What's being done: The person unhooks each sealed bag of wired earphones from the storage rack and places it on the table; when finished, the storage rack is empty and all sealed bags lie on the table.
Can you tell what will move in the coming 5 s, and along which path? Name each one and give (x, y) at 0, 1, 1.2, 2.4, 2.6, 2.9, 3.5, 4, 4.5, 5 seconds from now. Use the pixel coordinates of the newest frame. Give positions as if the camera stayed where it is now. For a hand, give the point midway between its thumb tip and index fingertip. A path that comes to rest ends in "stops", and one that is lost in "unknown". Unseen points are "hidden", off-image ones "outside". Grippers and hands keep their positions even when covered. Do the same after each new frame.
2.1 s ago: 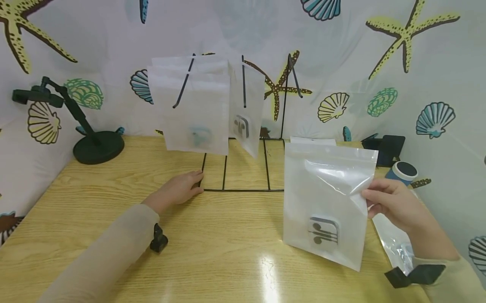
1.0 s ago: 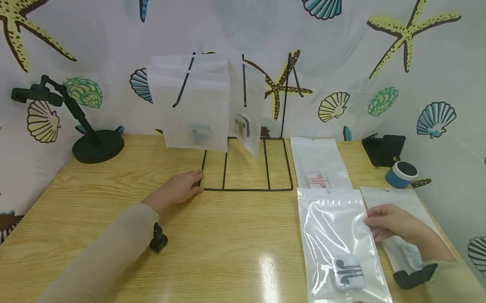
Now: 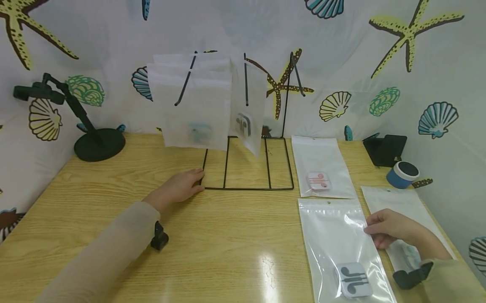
right hand: (339, 223) (340, 221) (340, 220) (323, 159) (308, 148) (285, 136) (254, 115) (246, 107) (254, 113) (258, 116)

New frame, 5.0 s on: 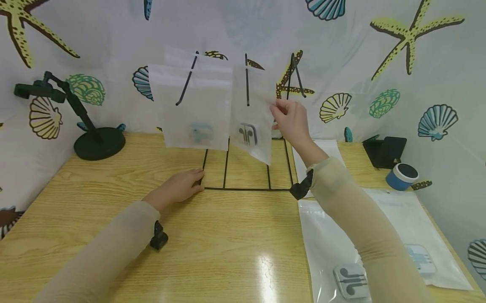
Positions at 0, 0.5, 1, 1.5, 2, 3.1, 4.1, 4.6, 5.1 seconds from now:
sealed bag of black earphones: (252, 113) (253, 119) (255, 126) (258, 132) (258, 138) (260, 150) (267, 181) (268, 207) (266, 223)
right hand: (259, 116) (257, 113) (260, 119) (263, 125) (265, 130) (270, 141) (278, 161) (279, 182) (276, 195)

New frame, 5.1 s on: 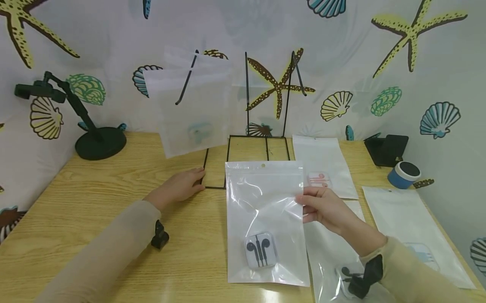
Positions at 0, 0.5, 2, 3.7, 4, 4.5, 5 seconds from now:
sealed bag of black earphones: (267, 222) (265, 241) (263, 247) stops
right hand: (277, 194) (274, 209) (278, 207) (270, 183) stops

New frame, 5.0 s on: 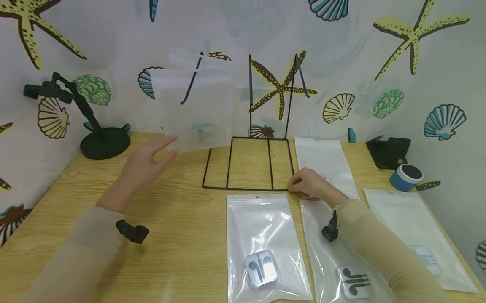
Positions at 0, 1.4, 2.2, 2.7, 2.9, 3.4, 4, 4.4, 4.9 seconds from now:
sealed bag of teal earphones: (196, 109) (197, 110) (195, 116) (193, 121) (192, 124) (187, 134) (181, 148) (178, 163) (177, 187)
left hand: (173, 146) (169, 124) (166, 126) (163, 132) (162, 135) (156, 142) (149, 150) (145, 162) (147, 180)

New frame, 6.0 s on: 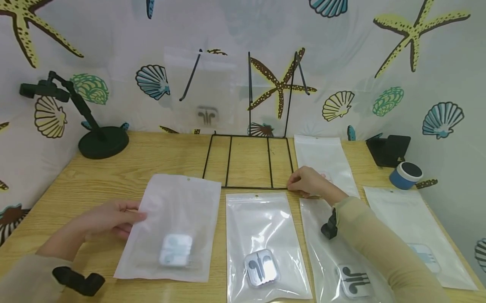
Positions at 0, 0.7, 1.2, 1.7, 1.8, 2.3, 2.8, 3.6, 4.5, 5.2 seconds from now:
sealed bag of teal earphones: (172, 227) (177, 238) stops
sealed bag of black earphones: (200, 92) (200, 92) (200, 92) (200, 92) (200, 92) (200, 92) (200, 92) (201, 92) (198, 97) (196, 104)
left hand: (145, 208) (144, 221) (141, 203) (154, 157) (155, 147) (163, 107) (162, 88) (169, 90) (171, 93) (167, 98)

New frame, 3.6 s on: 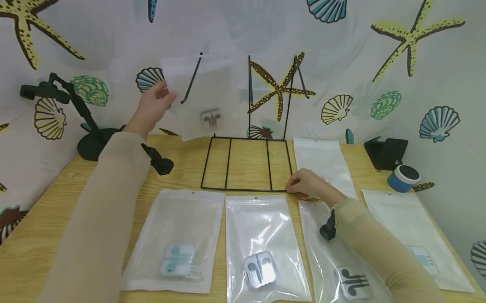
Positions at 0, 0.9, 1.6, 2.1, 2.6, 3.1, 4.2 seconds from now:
sealed bag of black earphones: (201, 95) (199, 99) (197, 106) (195, 112) (193, 120) (190, 132) (173, 148)
left hand: (169, 92) (171, 96) (167, 100) (165, 106) (161, 114) (155, 121) (135, 134)

